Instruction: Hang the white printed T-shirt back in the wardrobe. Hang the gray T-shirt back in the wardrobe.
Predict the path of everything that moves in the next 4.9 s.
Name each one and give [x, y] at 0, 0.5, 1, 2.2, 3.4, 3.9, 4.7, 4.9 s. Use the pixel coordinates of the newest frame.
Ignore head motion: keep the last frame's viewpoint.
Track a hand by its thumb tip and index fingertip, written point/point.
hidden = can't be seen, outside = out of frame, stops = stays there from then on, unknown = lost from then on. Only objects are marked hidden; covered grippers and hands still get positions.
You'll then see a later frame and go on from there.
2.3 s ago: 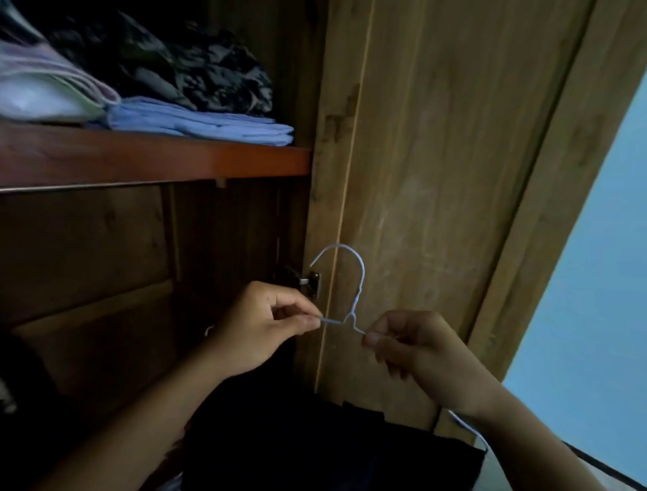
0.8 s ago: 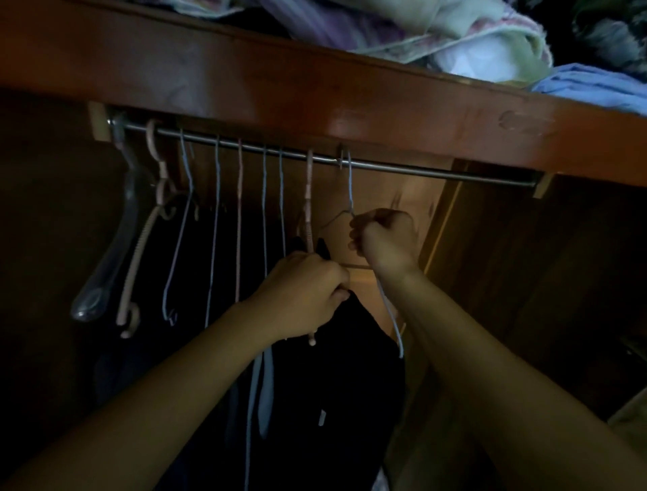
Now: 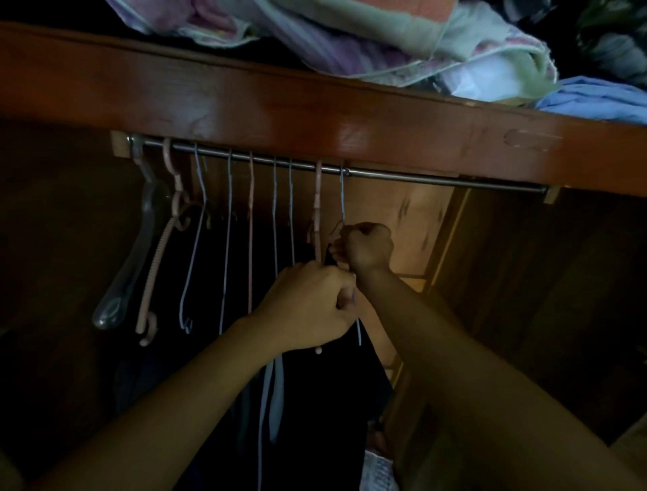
black garment on a blue wire hanger: [339, 395] [365, 331] stops
left hand: [349, 299]/[342, 313] [414, 310]/[404, 311] [546, 398]/[537, 368] unknown
right hand: [350, 235]/[338, 239] [405, 305]/[394, 302] [564, 399]/[554, 388] unknown

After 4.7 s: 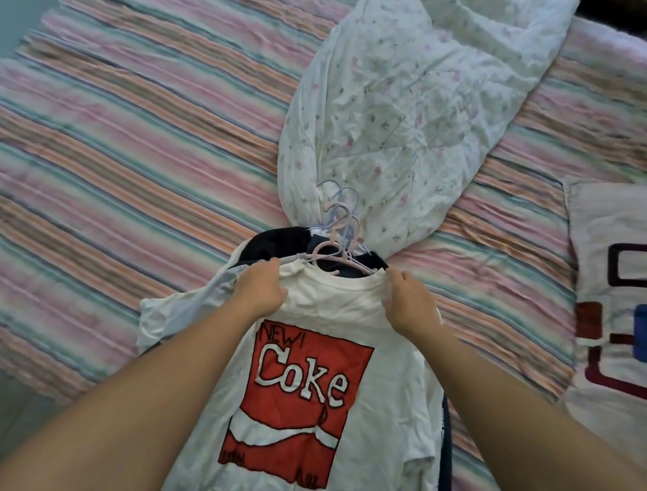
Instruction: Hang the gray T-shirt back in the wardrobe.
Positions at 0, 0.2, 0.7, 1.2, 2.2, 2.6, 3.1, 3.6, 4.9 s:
white Coke-print T-shirt on a hanger: [298, 400] [299, 402] [292, 422] outside hidden hidden hidden hidden hidden
left hand: [284, 286]/[276, 268] [282, 292]/[279, 278] [241, 306]/[251, 306] outside unknown
right hand: [387, 298]/[388, 274] [388, 298]/[382, 291] [348, 327]/[350, 326] outside unknown

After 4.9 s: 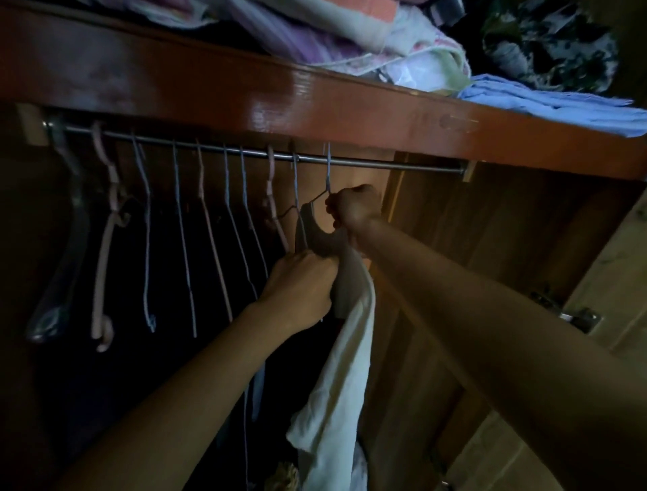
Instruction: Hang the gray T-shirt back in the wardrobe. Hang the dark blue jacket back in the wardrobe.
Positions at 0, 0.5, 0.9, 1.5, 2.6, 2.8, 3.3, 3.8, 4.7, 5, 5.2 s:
white Coke-print T-shirt on a hanger: [339, 390] [331, 385] [330, 406] [330, 406] hidden hidden hidden hidden hidden hidden hidden
left hand: [331, 277]/[339, 272] [325, 278]/[328, 279] [342, 280]/[345, 285] [491, 358]/[493, 340] unknown
right hand: [339, 199]/[328, 205] [322, 216]/[317, 222] [340, 236]/[339, 245] [499, 374]/[488, 372] unknown

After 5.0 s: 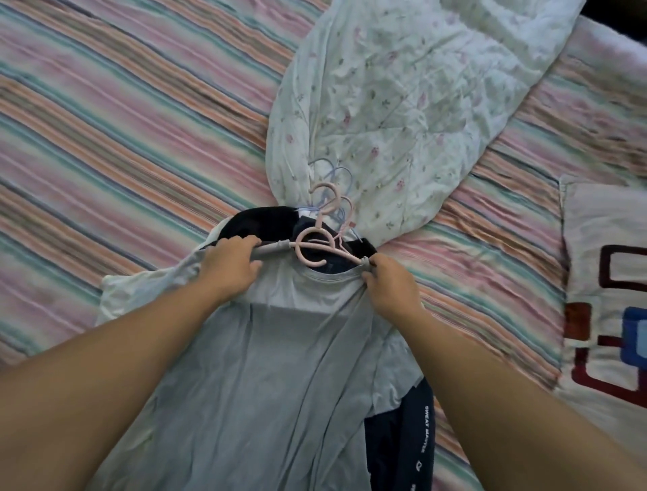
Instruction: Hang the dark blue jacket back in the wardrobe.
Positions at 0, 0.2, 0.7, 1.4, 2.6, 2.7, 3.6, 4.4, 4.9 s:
gray T-shirt on a pink hanger: [268, 385] [262, 404] hidden hidden hidden hidden hidden hidden hidden
left hand: [259, 259]/[257, 239] [262, 261]/[257, 267] [162, 297]/[183, 290] unknown
right hand: [365, 272]/[369, 272] [365, 268]/[373, 275] [361, 306]/[360, 311] unknown

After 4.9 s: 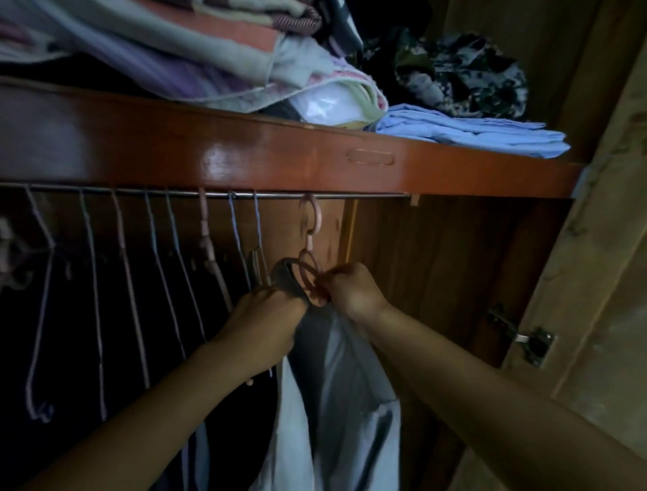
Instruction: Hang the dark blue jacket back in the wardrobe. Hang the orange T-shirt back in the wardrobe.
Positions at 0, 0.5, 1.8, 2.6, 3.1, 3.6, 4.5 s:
gray T-shirt on a pink hanger: [349, 410] [320, 399] [357, 424] hidden hidden hidden hidden
left hand: [290, 313]/[299, 308] [298, 319]/[289, 330] [466, 381]/[460, 333] unknown
right hand: [322, 281]/[315, 293] [286, 253]/[286, 252] [475, 394]/[470, 384] unknown

